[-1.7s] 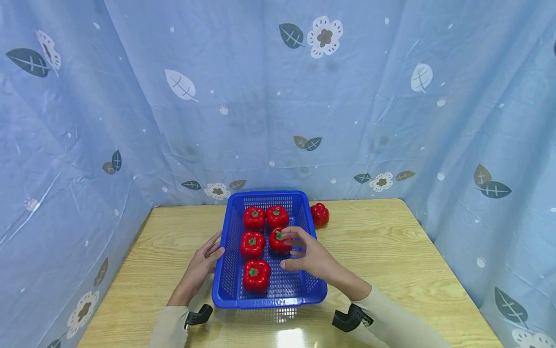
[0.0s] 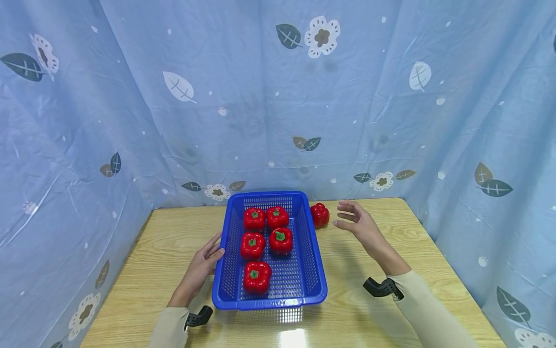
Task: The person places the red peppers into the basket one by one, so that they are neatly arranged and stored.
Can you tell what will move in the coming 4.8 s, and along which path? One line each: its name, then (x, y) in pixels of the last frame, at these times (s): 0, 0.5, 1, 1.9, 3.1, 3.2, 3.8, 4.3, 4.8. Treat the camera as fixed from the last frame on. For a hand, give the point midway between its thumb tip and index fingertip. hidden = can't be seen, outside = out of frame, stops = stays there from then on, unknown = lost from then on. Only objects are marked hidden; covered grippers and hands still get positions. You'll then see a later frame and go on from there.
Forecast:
red bell pepper: (320, 216) (320, 216) (320, 216) (322, 214) (325, 215) (327, 215) (328, 218) (332, 220) (334, 221)
right hand: (338, 212) (337, 217) (331, 218) (323, 219) (329, 219) (330, 219) (332, 218) (337, 216) (337, 218)

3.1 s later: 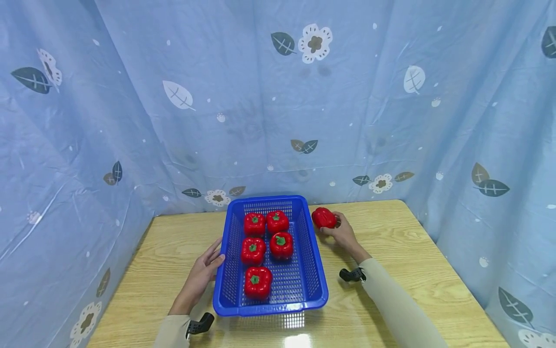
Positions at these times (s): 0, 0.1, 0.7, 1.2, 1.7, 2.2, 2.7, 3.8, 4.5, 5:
red bell pepper: (324, 218) (326, 218) (328, 221) (331, 223) (333, 224) (335, 220) (333, 219) (306, 240) (294, 256) (289, 264)
right hand: (329, 222) (330, 222) (332, 221) (337, 219) (337, 221) (338, 216) (336, 215) (306, 239) (293, 256) (287, 266)

